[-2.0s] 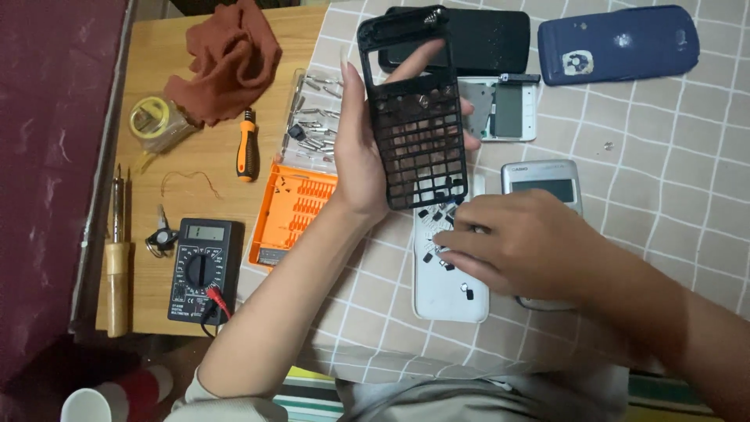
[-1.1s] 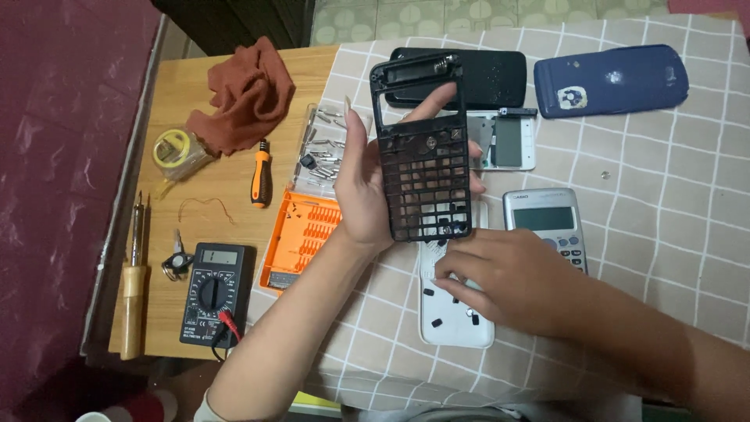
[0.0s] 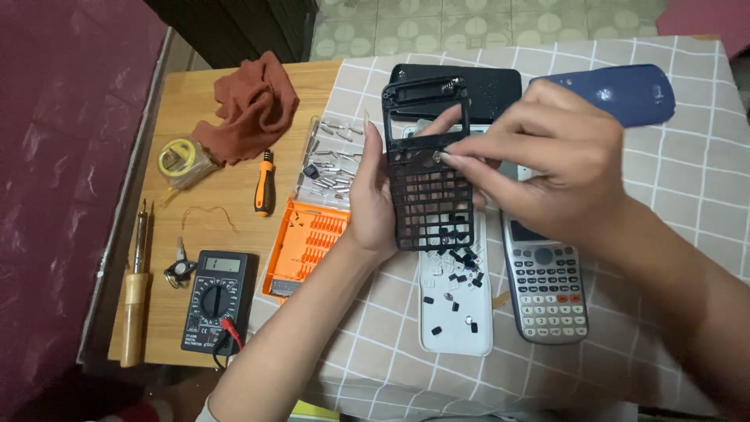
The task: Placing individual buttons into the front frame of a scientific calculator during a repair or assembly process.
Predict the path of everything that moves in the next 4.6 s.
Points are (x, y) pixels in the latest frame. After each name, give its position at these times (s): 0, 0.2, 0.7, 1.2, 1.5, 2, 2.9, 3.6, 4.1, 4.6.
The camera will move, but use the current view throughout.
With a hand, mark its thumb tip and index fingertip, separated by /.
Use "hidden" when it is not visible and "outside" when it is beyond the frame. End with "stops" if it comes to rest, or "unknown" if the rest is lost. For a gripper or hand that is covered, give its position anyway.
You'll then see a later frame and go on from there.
black calculator front frame: (429, 164) (429, 162) (425, 160) (426, 160) (424, 160) (423, 158) (419, 152) (419, 151) (423, 158) (423, 160)
left hand: (368, 123)/(460, 108) (372, 120)/(459, 106) (364, 120)/(455, 102) (369, 119)/(452, 103) (365, 119)/(455, 103) (362, 121)/(452, 101) (431, 129)/(451, 99) (432, 130)/(449, 99) (403, 123)/(449, 107) (361, 122)/(448, 105)
right hand: (448, 150)/(458, 148) (438, 147)/(444, 145) (476, 130)/(466, 116) (451, 173)/(447, 145) (452, 169)/(466, 138) (441, 180)/(451, 145) (498, 242)/(524, 253) (472, 266)/(499, 271) (491, 232)/(495, 223) (427, 226)/(438, 153)

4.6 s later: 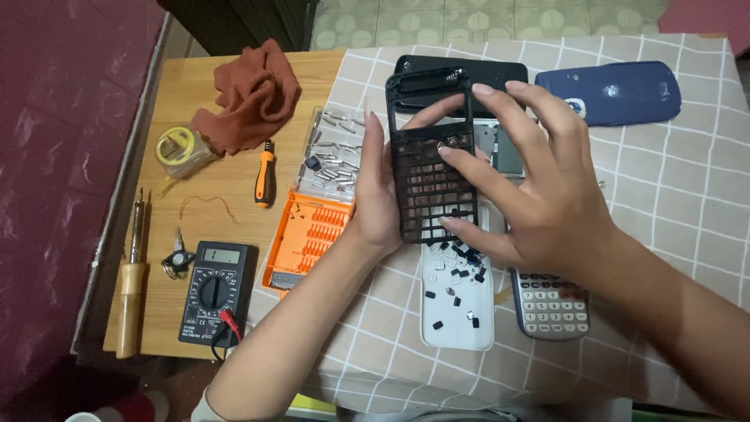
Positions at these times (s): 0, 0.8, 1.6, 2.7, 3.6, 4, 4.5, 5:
black calculator front frame: (432, 154) (426, 152) (421, 146) (423, 144) (419, 140) (421, 141) stops
left hand: (371, 113)/(460, 98) (356, 117)/(455, 93) (350, 111)/(451, 90) stops
right hand: (437, 221)/(450, 147) (457, 204)/(467, 136) (462, 213)/(465, 151) (453, 303)/(446, 287) (461, 307)/(458, 298) (448, 288)/(446, 285) (447, 286)/(446, 276) (504, 202)/(506, 191)

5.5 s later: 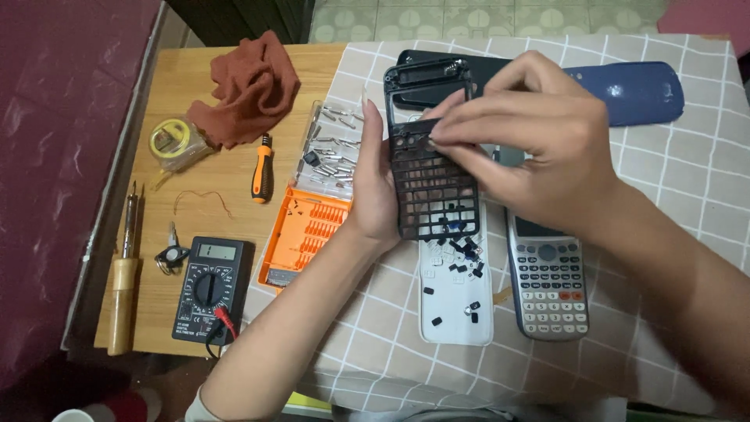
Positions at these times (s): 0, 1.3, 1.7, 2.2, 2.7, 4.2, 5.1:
black calculator front frame: (432, 149) (428, 144) (422, 138) (424, 135) (429, 134) (431, 145) (438, 153)
left hand: (367, 101)/(464, 91) (360, 100)/(460, 88) (427, 117)/(455, 84) (430, 111)/(454, 85) (431, 116)/(458, 91) (330, 104)/(466, 90) (351, 101)/(468, 128)
right hand: (431, 139)/(439, 132) (505, 149)/(479, 109) (508, 233)/(515, 235) (468, 321)/(455, 304) (455, 308)/(452, 302) (461, 300)/(454, 285) (398, 139)/(414, 131)

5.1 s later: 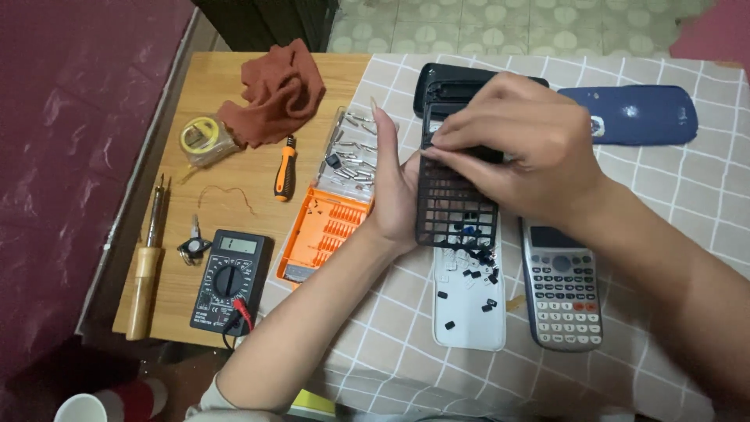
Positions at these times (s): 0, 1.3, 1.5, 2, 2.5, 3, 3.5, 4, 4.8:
left hand: (378, 111)/(490, 142) (383, 115)/(476, 123) (378, 116)/(480, 116) (381, 114)/(489, 120) (385, 115)/(481, 117) (379, 117)/(485, 119) (385, 118)/(481, 119) (380, 117)/(490, 110) (374, 115)/(482, 112)
right hand: (424, 148)/(440, 141) (416, 200)/(438, 157) (438, 188)/(442, 156) (448, 206)/(446, 143) (405, 233)/(446, 158) (452, 166)/(450, 124) (438, 152)/(443, 151) (461, 130)/(472, 127) (472, 142)/(461, 130)

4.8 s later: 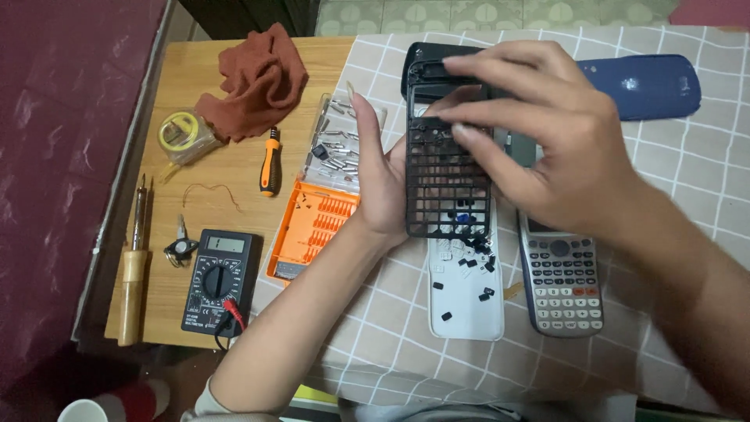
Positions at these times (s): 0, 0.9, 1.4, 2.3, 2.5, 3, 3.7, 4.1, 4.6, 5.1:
black calculator front frame: (449, 149) (441, 143) (434, 136) (433, 136) (435, 138) (438, 142) (424, 132) (423, 141) stops
left hand: (354, 99)/(470, 90) (361, 100)/(455, 83) (382, 111)/(446, 79) (348, 97)/(460, 71) (345, 99)/(466, 77) (411, 101)/(473, 78) (422, 106)/(439, 65) (420, 108)/(448, 113) (424, 110)/(463, 124) (420, 110)/(457, 117)
right hand: (457, 123)/(446, 110) (397, 200)/(432, 135) (366, 225)/(424, 143) (450, 165)/(458, 106) (438, 185)/(450, 127) (438, 195)/(443, 135) (467, 277)/(457, 247) (462, 310)/(448, 262) (466, 276)/(467, 242) (475, 290)/(463, 224)

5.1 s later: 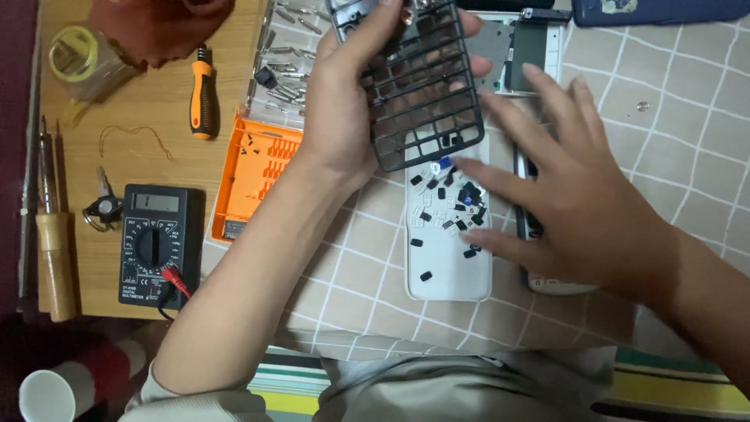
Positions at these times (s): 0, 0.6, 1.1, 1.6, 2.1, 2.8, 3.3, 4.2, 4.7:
black calculator front frame: (404, 59) (397, 56) (400, 46) (396, 29) (402, 37) (420, 53) (416, 56) (391, 25) (340, 3)
small silver arrow button: hidden (433, 170) (460, 140) (496, 100) (546, 42) (415, 32) (419, 48) (392, 19) outside
left hand: outside/(450, 11) outside/(448, 2) outside outside outside outside outside outside outside
right hand: (466, 246)/(454, 168) (459, 276)/(432, 189) (452, 199)/(433, 171) (435, 164)/(435, 142) (546, 79)/(568, 19) (412, 28)/(430, 19) (428, 33)/(434, 2) (488, 77)/outside (417, 202)/(411, 167)

